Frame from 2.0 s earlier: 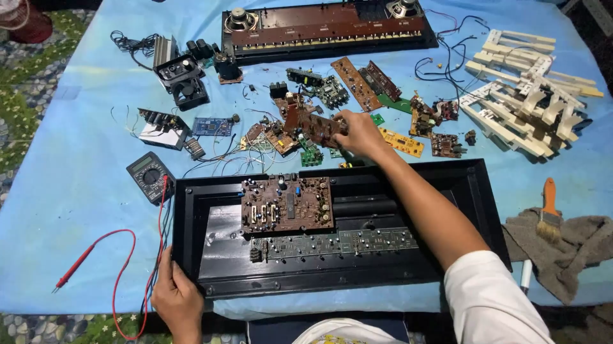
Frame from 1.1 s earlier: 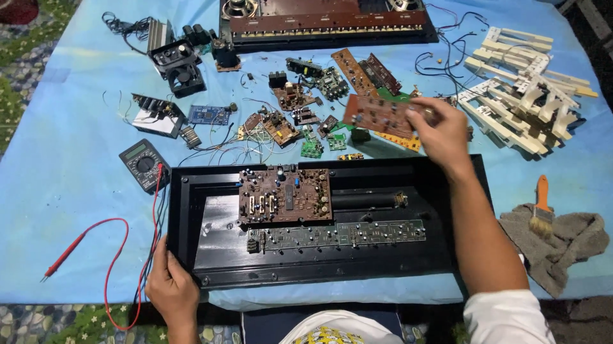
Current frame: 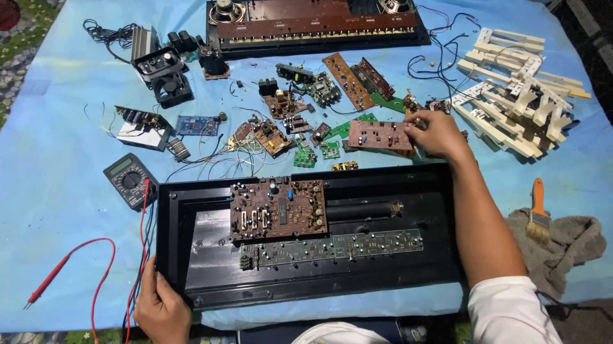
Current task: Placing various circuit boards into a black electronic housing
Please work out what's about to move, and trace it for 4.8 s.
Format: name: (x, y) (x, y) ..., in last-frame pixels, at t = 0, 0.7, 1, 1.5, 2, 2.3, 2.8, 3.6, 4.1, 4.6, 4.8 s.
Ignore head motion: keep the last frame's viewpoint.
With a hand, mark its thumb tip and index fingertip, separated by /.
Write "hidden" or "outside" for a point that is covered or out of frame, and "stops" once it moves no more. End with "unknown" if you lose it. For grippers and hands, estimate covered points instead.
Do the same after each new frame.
wide reddish-brown circuit board: (380, 135) (369, 143) stops
long orange-brown circuit board: (348, 81) (348, 81) (343, 84) (364, 77) (385, 93) (358, 127) stops
small tan circuit board with yellow component: (272, 139) (272, 139) (272, 139) (272, 139) (272, 139) (272, 139) (272, 139) (261, 119) (239, 177) (198, 265) (200, 260)
left hand: (157, 280)/(151, 259) (154, 280)/(151, 261) (155, 283)/(152, 261) (157, 282)/(152, 261) (157, 280)/(152, 259) (157, 281)/(151, 261) (157, 301)/(151, 276) (159, 307)/(152, 282) (155, 310)/(150, 283) stops
right hand: (409, 131)/(410, 123) (363, 109)/(367, 95) (351, 106)/(365, 104) (379, 99)/(386, 88) (405, 122)/(410, 97) (370, 139)/(370, 113) (294, 162)/(296, 146) (282, 110)/(286, 121) (269, 177)/(260, 171) (227, 262)/(217, 248) (229, 252)/(219, 243)

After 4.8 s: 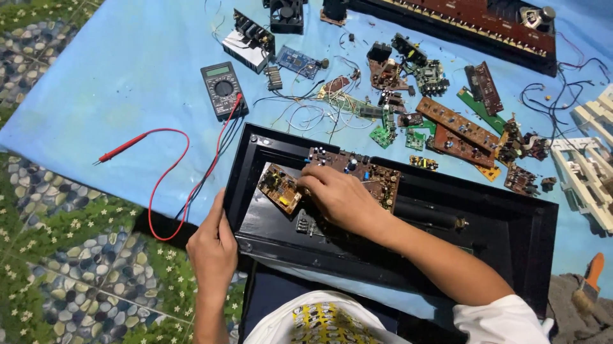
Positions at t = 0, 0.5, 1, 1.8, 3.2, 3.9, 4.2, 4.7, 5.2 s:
small tan circuit board with yellow component: (282, 188) (284, 197) (282, 183) (274, 204) (499, 217) (502, 216) (501, 217) (511, 217) (511, 217)
left hand: (220, 218)/(219, 190) (220, 219)/(221, 191) (220, 214)/(223, 188) (224, 214)/(224, 189) (228, 210)/(233, 180) (227, 210)/(230, 184) (230, 212)/(234, 183) (225, 209)/(228, 181) (226, 207)/(230, 180)
right hand: (309, 192)/(303, 180) (288, 202)/(291, 177) (286, 204)/(287, 196) (283, 197)/(286, 197) (500, 225)/(514, 230) (514, 232)/(521, 226) (522, 237)/(520, 233) (552, 191)/(555, 184) (526, 180)/(537, 178)

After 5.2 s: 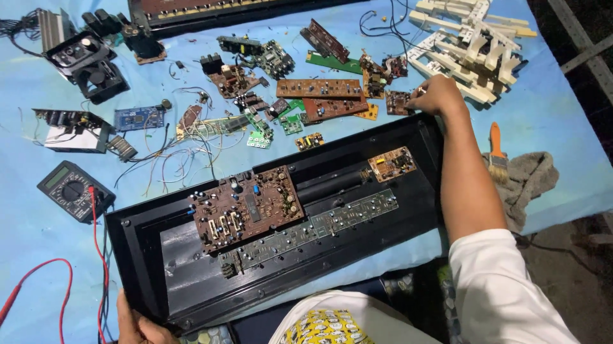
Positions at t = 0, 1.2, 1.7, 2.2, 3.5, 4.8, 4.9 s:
small square dark brown circuit board: (400, 102) (437, 187) (422, 198) (422, 199) (417, 183) (420, 197) (420, 196)
left hand: (138, 316)/(125, 289) (152, 325)/(135, 294) (149, 327)/(130, 294) (144, 325)/(131, 297) (148, 334)/(126, 301) (152, 329)/(134, 291) (149, 326)/(131, 294)
right hand: (410, 109)/(417, 101) (448, 197)/(461, 190) (423, 208)/(440, 213) (427, 202)/(440, 208) (420, 208)/(431, 187) (430, 217)/(438, 199) (429, 218)/(439, 198)

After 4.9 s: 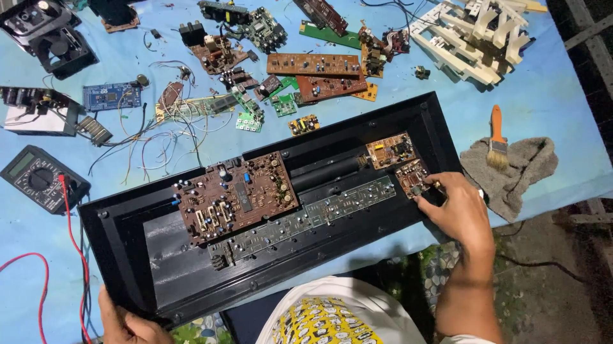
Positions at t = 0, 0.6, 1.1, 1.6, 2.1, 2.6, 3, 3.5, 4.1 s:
small square dark brown circuit board: (413, 179) (413, 180) (413, 186) (411, 183) (411, 183) (419, 178) (429, 175) (411, 178) (456, 139)
right hand: (422, 201)/(432, 181) (416, 201)/(430, 176) (418, 203)/(415, 172) (418, 174)/(420, 154) (411, 154)/(416, 136) (415, 195)/(429, 168) (433, 183)/(447, 151) (418, 198)/(428, 170) (469, 155)/(484, 138)

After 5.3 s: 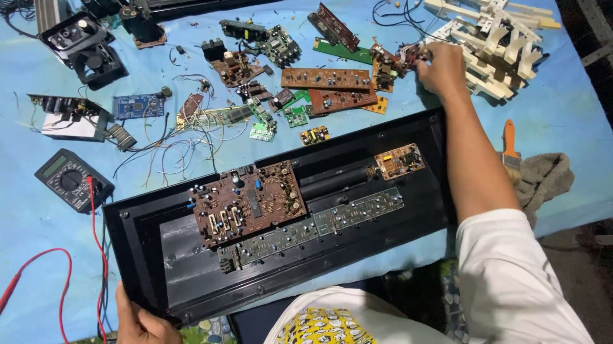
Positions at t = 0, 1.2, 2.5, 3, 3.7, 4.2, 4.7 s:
red and orange circuit boards joined by white wires: (412, 57) (427, 198) (424, 196) stops
left hand: (138, 317)/(120, 283) (146, 314)/(127, 279) (151, 317)/(130, 281) (150, 316)/(130, 279) (148, 314)/(131, 279) (153, 316)/(130, 280) (153, 316)/(135, 277)
right hand: (422, 65)/(425, 51) (447, 198)/(450, 184) (441, 197)/(445, 184) (442, 200)/(443, 187) (436, 199)/(439, 186) (438, 201)/(442, 188) (436, 201)/(437, 187)

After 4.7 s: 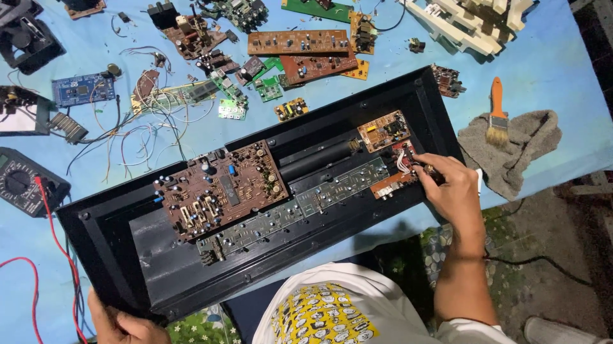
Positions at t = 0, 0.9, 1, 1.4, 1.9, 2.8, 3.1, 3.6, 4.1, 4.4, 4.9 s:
red and orange circuit boards joined by white wires: (401, 169) (399, 168) (399, 167) (399, 166) (397, 166) (395, 165) (397, 156) (392, 162) stops
right hand: (418, 171)/(419, 155) (423, 174)/(428, 161) (416, 180)/(421, 166) (406, 185)/(410, 170) (400, 190)/(397, 178) (398, 197)/(387, 181) (377, 190)/(374, 172) (365, 194)/(364, 176) (323, 207)/(323, 192) (319, 208)/(322, 192) (304, 224)/(306, 203)

